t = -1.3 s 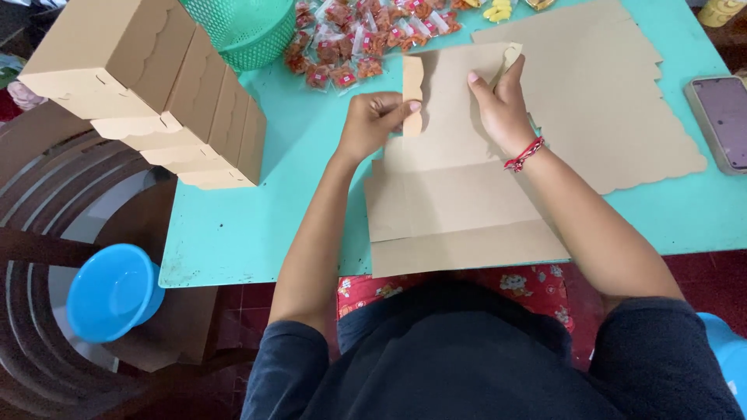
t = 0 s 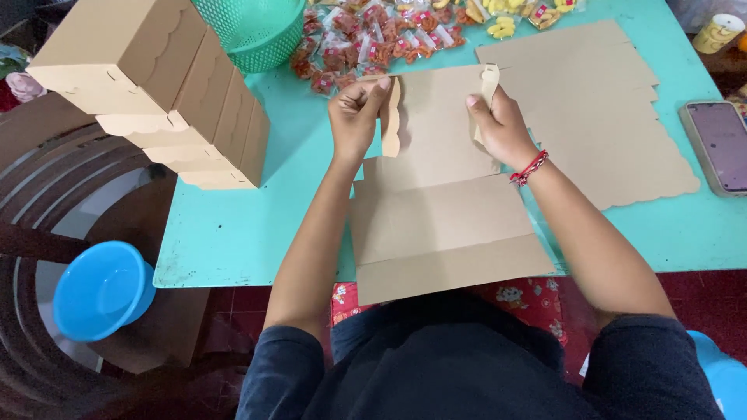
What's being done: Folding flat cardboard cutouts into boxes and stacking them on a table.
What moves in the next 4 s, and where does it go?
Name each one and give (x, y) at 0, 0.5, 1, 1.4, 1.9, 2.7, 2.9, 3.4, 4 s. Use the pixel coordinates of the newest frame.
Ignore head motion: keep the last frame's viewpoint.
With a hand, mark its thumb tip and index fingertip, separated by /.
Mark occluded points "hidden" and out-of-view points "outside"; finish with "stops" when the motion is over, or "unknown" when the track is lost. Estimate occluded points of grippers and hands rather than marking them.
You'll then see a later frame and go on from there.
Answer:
brown cardboard box cutout with scalloped flaps: (441, 182) (444, 179) (442, 181) (448, 184) (447, 191) (440, 191) (435, 182) (439, 199) (433, 198)
left hand: (382, 82)/(383, 103) (375, 79)/(376, 81) (390, 90)/(377, 112) (393, 89)/(379, 90) (377, 83)/(373, 100) (370, 72)/(375, 84) (381, 79)/(372, 106) (406, 94)/(385, 120) (407, 92)/(377, 123)
right hand: (472, 97)/(472, 95) (478, 91)/(479, 101) (472, 98)/(471, 106) (475, 97)/(481, 108) (465, 100)/(481, 115) (462, 135)/(468, 139) (461, 127)/(465, 127) (478, 102)/(480, 106) (482, 96)/(481, 80)

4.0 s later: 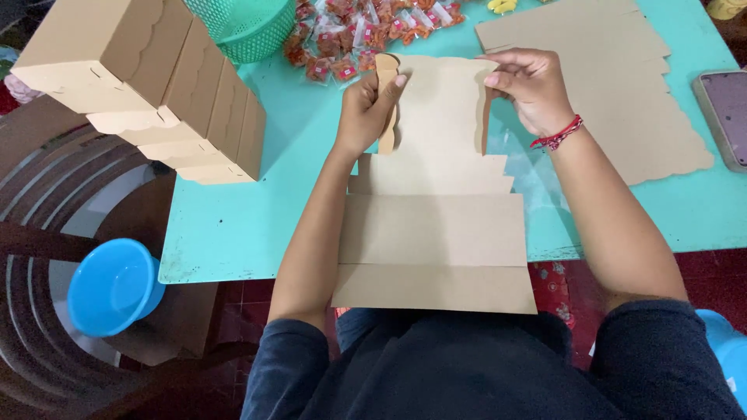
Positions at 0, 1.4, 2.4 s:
brown cardboard box cutout with scalloped flaps: (434, 186) (445, 142) (446, 103)
left hand: (402, 76)/(373, 110) (387, 70)/(366, 109) (373, 94)/(377, 103)
right hand: (482, 76)/(481, 59) (492, 63)/(476, 53) (491, 74)/(505, 66)

